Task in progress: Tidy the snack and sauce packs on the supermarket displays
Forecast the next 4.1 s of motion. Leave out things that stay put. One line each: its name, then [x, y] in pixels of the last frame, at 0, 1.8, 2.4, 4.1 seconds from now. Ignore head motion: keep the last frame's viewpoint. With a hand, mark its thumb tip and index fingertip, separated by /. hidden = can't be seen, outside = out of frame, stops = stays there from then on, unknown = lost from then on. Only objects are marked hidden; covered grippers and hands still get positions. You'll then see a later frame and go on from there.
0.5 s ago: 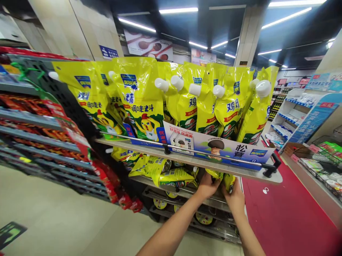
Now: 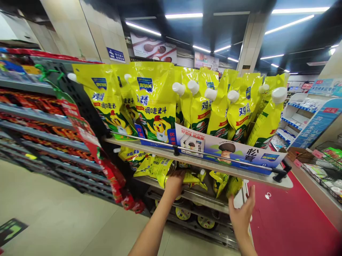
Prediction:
yellow seasoning pouch: [191, 178] [196, 173] stops
yellow seasoning pouch: [161, 170] [161, 170] [165, 170] [174, 163]
left hand: [184, 185]/[186, 171] [146, 168]/[142, 171] [141, 171]/[143, 174] [179, 172]/[164, 162]

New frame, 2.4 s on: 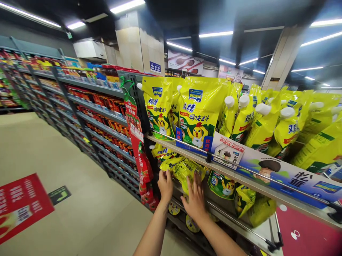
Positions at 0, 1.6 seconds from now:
yellow seasoning pouch: [188, 174] [196, 169]
left hand: [168, 171]/[169, 174] [200, 179]/[187, 166]
right hand: [184, 196]/[188, 176] [201, 175]/[204, 170]

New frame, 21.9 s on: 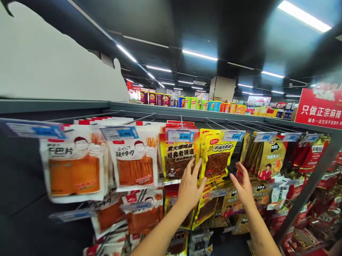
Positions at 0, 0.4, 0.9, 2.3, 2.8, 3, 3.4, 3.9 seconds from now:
gold sesame snack pack: [245, 151] [244, 152] [237, 151] hidden [232, 143] stops
left hand: [203, 177]/[202, 159] [211, 168]/[209, 152] [213, 187]/[215, 170] unknown
right hand: [231, 176]/[237, 165] [241, 161]/[248, 155] [233, 145]/[250, 141] unknown

